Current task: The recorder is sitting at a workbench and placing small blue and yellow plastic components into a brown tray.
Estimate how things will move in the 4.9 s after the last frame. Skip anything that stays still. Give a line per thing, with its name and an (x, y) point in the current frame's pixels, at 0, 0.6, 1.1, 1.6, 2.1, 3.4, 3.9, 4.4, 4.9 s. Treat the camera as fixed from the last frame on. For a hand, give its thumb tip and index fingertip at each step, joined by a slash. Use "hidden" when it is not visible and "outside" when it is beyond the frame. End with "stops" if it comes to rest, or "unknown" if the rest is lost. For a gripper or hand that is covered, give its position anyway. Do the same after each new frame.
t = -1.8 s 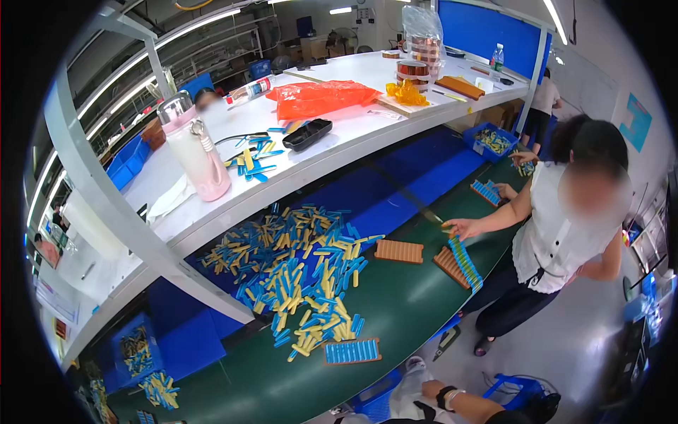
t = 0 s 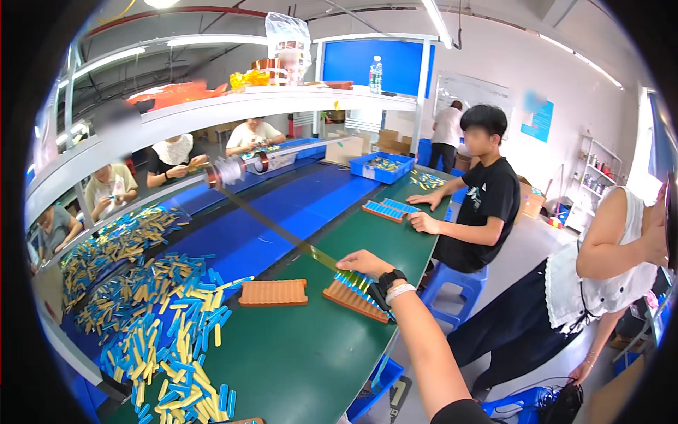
brown tray filled with blue pieces: (246, 421) (246, 421) (246, 421) (323, 390) (391, 349) hidden outside outside outside
amber tape strip with blue pieces: (366, 289) (360, 302) (363, 304) (370, 302) stops
right hand: (324, 262)/(329, 265) (329, 277)/(337, 283) (340, 274)/(346, 271) (314, 393)/(311, 390) (321, 391)/(317, 389) (312, 396)/(311, 393) (344, 394)/(342, 396) stops

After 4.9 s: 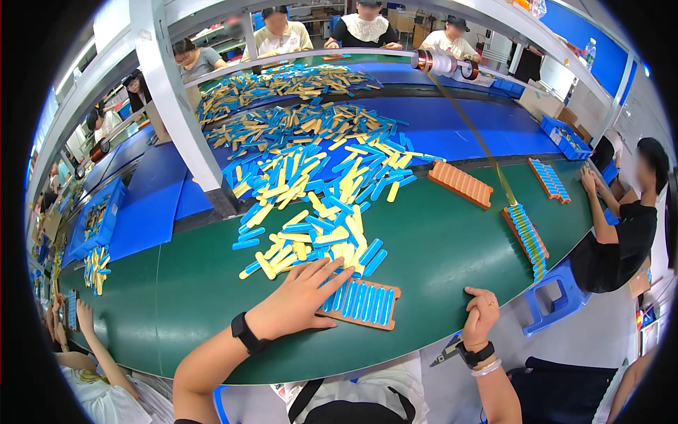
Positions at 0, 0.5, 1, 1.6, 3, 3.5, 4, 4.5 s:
brown tray filled with blue pieces: (352, 300) (351, 299) (348, 299) (346, 298) (459, 251) stops
amber tape strip with blue pieces: (529, 240) (529, 240) (529, 240) (529, 240) (508, 236) (510, 242) stops
left hand: (334, 326)/(351, 273) (333, 338)/(344, 295) (305, 310)/(298, 254) (246, 364)/(234, 334) (239, 356)/(227, 328) stops
right hand: (475, 306)/(472, 308) (475, 307)/(471, 310) (474, 305)/(471, 305) (376, 335)/(395, 283) (502, 205)/(502, 204) (511, 224)/(510, 227) (521, 258)/(515, 254) (522, 270)/(515, 255)

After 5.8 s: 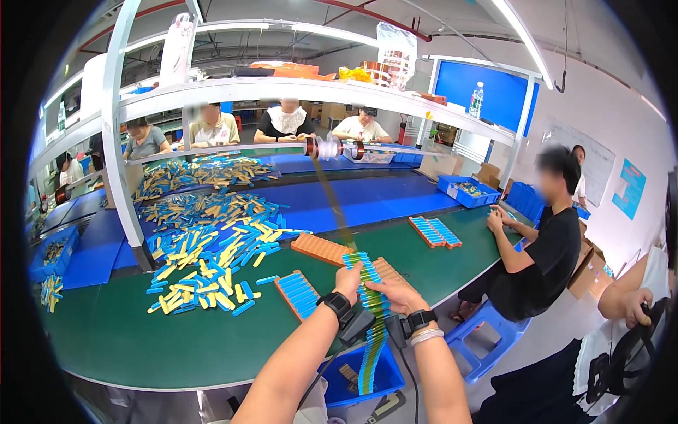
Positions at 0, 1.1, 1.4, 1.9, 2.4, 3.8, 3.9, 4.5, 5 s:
brown tray filled with blue pieces: (301, 296) (301, 296) (301, 296) (301, 296) (301, 296) (305, 300) (305, 301) (331, 303) (337, 302)
amber tape strip with blue pieces: (371, 300) (372, 335) (371, 345) (371, 339) (377, 335) (393, 327) stops
left hand: (360, 261)/(366, 264) (363, 310)/(371, 311) (358, 310)/(370, 308) (362, 316)/(369, 316) (366, 314)/(377, 316) (313, 347)/(296, 294) (313, 346)/(295, 293) (334, 342)/(318, 298) (329, 341)/(325, 308)
right hand: (367, 282)/(361, 286) (374, 330)/(365, 332) (371, 327)/(361, 332) (371, 329)/(362, 330) (379, 334)/(370, 337) (398, 339)/(390, 336) (397, 338)/(389, 334) (391, 320)/(382, 322) (388, 313)/(380, 318)

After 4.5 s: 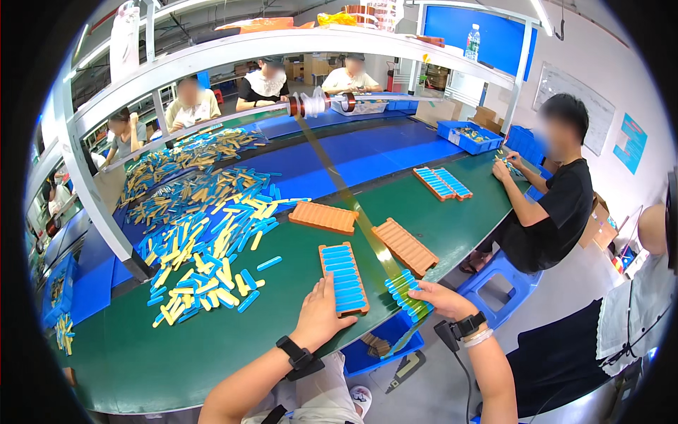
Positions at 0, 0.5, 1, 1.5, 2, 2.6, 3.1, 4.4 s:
brown tray filled with blue pieces: (343, 279) (350, 278) (364, 266) (365, 267) (367, 270) (373, 278) (381, 271) (381, 271)
amber tape strip with blue pieces: (409, 296) (411, 294) (408, 302) (412, 312) (408, 313) (394, 320) (415, 312) (433, 309)
left hand: (352, 320)/(328, 274) (346, 321)/(338, 285) (381, 305)/(363, 279) (356, 290)/(349, 275) (338, 262)/(335, 243) (357, 268)/(358, 243) (326, 301)/(312, 264) outside/(212, 421)
right hand: (410, 289)/(400, 291) (406, 282)/(398, 287) (404, 286)/(397, 288) (409, 305)/(402, 309) (404, 306)/(396, 306) (396, 307)/(389, 308) (417, 303)/(411, 306) (438, 296)/(438, 276)

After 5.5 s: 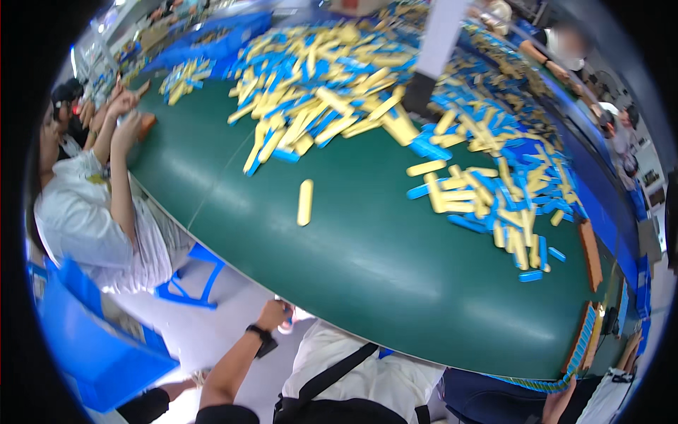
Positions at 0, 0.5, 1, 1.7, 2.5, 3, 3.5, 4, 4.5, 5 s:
left hand: (289, 312)/(286, 308) (428, 183)/(451, 155) (546, 362)/(554, 357) (549, 361)/(560, 340) (559, 312)/(573, 287) (572, 307)/(574, 287) (571, 300)/(573, 290) (571, 304)/(573, 299) (598, 268)/(598, 263) (599, 267)/(598, 265)
right hand: (572, 376)/(568, 369) (560, 373)/(557, 365) (555, 370)/(547, 366) (555, 370)/(546, 366) (555, 372)/(547, 368) (553, 375)/(545, 373) (546, 387)/(539, 385) (553, 386)/(545, 384) (547, 386)/(539, 384) (550, 383)/(540, 380)

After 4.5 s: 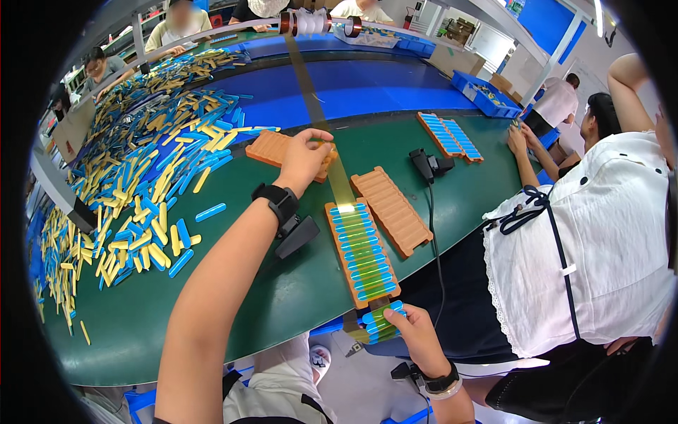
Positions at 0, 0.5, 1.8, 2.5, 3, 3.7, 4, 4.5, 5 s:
left hand: (330, 145)/(330, 140) (333, 143)/(335, 142) (335, 150)/(337, 146) (336, 154)/(336, 150) (331, 157)/(332, 153) (331, 159)/(333, 156) (331, 158)/(332, 154) (333, 160)/(330, 155) (347, 310)/(363, 297)
right hand: (385, 311)/(375, 314) (383, 305)/(373, 309) (383, 302)/(372, 307) (379, 303)/(372, 308) (378, 304)/(370, 309) (377, 303)/(369, 310) stops

